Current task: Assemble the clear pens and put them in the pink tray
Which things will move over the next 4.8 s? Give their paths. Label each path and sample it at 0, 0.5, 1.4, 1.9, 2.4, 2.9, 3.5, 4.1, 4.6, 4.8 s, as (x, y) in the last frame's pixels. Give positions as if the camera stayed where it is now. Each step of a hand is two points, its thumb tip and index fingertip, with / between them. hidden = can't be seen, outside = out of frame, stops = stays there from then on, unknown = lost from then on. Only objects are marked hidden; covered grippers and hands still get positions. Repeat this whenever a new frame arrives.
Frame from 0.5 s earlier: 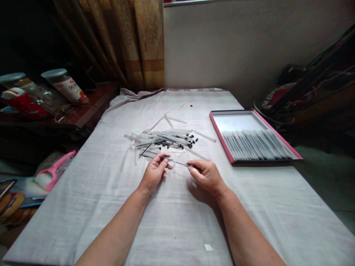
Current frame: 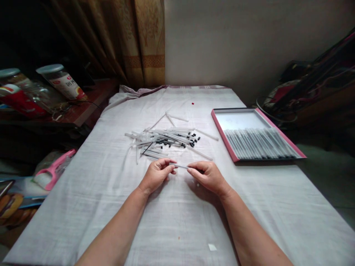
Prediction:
clear pen with black end: (182, 167) (181, 167) (258, 143) hidden hidden hidden hidden hidden hidden hidden
clear pen barrel: hidden hidden hidden hidden hidden (169, 162) (156, 155) (165, 160) (166, 162) (166, 163)
left hand: (178, 166)/(176, 163) (179, 166)/(176, 164) (176, 164)/(174, 159) (170, 162)/(172, 166) (164, 158)/(170, 163) (162, 157)/(165, 156) (157, 154)/(161, 157) (166, 163)/(167, 158) (167, 165)/(169, 159) (167, 166)/(170, 160)
right hand: (188, 170)/(184, 172) (187, 170)/(185, 173) (254, 142)/(254, 140) (201, 146)/(198, 145) (189, 142)/(189, 142) (175, 163)/(174, 164) (183, 146)/(184, 145) (204, 145)/(202, 146) (211, 144)/(209, 145) (203, 147)/(201, 147)

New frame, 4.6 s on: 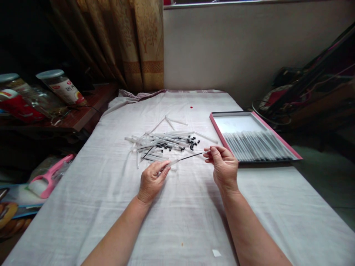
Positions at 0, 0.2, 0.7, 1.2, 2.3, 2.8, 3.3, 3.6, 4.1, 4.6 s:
clear pen barrel: (168, 166) (168, 167) (167, 166) (167, 165) (174, 169) (175, 170) (176, 170) (175, 170) (178, 166) (177, 165)
black ink refill: (191, 156) (184, 160) (171, 164) hidden hidden hidden hidden hidden hidden hidden
small black end plug: hidden hidden hidden (191, 147) (184, 165) (183, 167) (184, 169) (183, 168) hidden hidden
left hand: (169, 169)/(171, 162) (169, 170)/(172, 164) (168, 170)/(172, 163) (168, 169)/(170, 164) (173, 173)/(175, 168) (174, 175)/(177, 169) (174, 175)/(177, 169) (174, 174)/(176, 169) (164, 168)/(166, 171) (164, 168)/(165, 168)
right hand: (212, 147)/(210, 148) (204, 150)/(202, 151) (174, 173)/(171, 155) (192, 149)/(193, 150) (184, 164)/(181, 162) (185, 167)/(182, 168) (185, 167)/(181, 170) (185, 169)/(181, 167) (191, 163)/(190, 167) (191, 163)/(190, 167)

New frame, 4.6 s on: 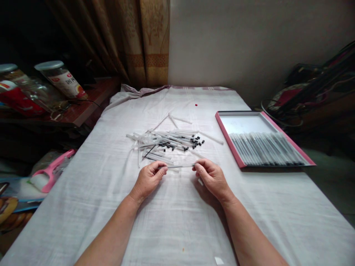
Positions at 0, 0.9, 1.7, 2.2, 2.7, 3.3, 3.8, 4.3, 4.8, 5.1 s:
clear pen barrel: (180, 166) (179, 167) (178, 169) (188, 159) (188, 160) (189, 159) (183, 167) (181, 169) stops
clear pen cap: hidden hidden hidden hidden hidden (157, 148) (164, 159) (165, 163) (168, 165) (169, 164)
left hand: (166, 169)/(167, 168) (166, 168)/(167, 169) (164, 170)/(166, 167) (147, 160)/(149, 156) (160, 148)/(160, 149) (164, 149)/(163, 143) (167, 159)/(162, 157) (170, 163)/(168, 161) (173, 165)/(171, 165) (174, 164)/(172, 163)
right hand: (195, 165)/(193, 168) (195, 165)/(192, 165) (189, 172)/(186, 171) (194, 166)/(191, 162) (195, 166)/(190, 162) (196, 167)/(191, 164) (192, 173)/(185, 169) (192, 173)/(185, 171) (184, 175)/(178, 173) (185, 174)/(178, 173)

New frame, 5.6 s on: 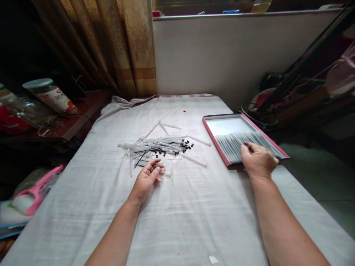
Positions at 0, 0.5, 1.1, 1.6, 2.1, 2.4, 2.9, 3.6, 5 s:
clear pen barrel: (194, 160) (194, 160) (194, 160) (187, 157) (167, 174) (168, 175) (154, 164) (160, 167) (161, 168)
black ink refill: hidden hidden hidden hidden hidden hidden hidden (182, 161) (165, 165)
left hand: (162, 167)/(160, 160) (162, 168)/(161, 163) (158, 169)/(159, 163) (162, 171)/(163, 166) (164, 172)/(161, 161) (168, 178)/(170, 173) (155, 167)/(156, 162) (158, 169)/(161, 165) (162, 171)/(165, 166)
right hand: (244, 146)/(245, 143) (242, 147)/(240, 147) (194, 158)/(191, 155) (196, 164)/(194, 161) (176, 175)/(174, 174) (178, 172)/(175, 170) (176, 155)/(175, 153) (199, 150)/(197, 152) (172, 168)/(168, 158)

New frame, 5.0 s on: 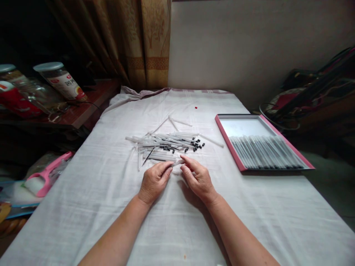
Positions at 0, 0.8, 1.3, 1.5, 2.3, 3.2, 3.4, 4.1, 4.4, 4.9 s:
clear pen barrel: (171, 166) (172, 165) (177, 168) (177, 168) (178, 171) stops
small black end plug: hidden (193, 154) (190, 164) (189, 165) (189, 169) stops
left hand: (171, 170)/(175, 164) (171, 169)/(174, 164) (173, 172)/(177, 167) (173, 172)/(177, 167) (174, 175)/(178, 170) (174, 175)/(178, 170) (175, 175)/(179, 171) (177, 175)/(180, 171) (176, 175)/(179, 170) (173, 175)/(177, 170)
right hand: (183, 168)/(179, 157) (191, 156)/(190, 157) (192, 166)/(187, 162) (191, 167)/(186, 163) (190, 169)/(187, 172) (191, 170)/(189, 171) (191, 169)/(190, 174) (192, 167)/(194, 179) (192, 169)/(191, 179) (192, 171)/(187, 169)

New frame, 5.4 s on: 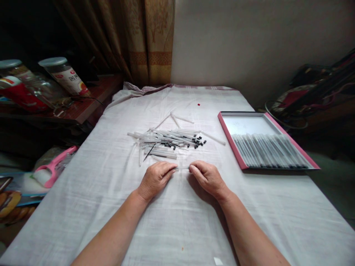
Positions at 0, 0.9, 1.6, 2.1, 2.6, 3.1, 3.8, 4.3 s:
clear pen barrel: (179, 168) (179, 168) (178, 167) (178, 167) (179, 168) (180, 165) (183, 170) (190, 162)
left hand: (174, 171)/(179, 167) (174, 171)/(178, 167) (174, 171)/(178, 166) (174, 171)/(177, 166) (174, 171)/(178, 167) (174, 169)/(175, 163) (177, 172)/(175, 171) (146, 151)/(146, 149)
right hand: (191, 167)/(189, 173) (191, 167)/(191, 171) (191, 169)/(190, 170) (191, 170)/(189, 166) (191, 168)/(190, 171) (193, 165)/(192, 168) (187, 173)/(184, 165) (194, 165)/(191, 164)

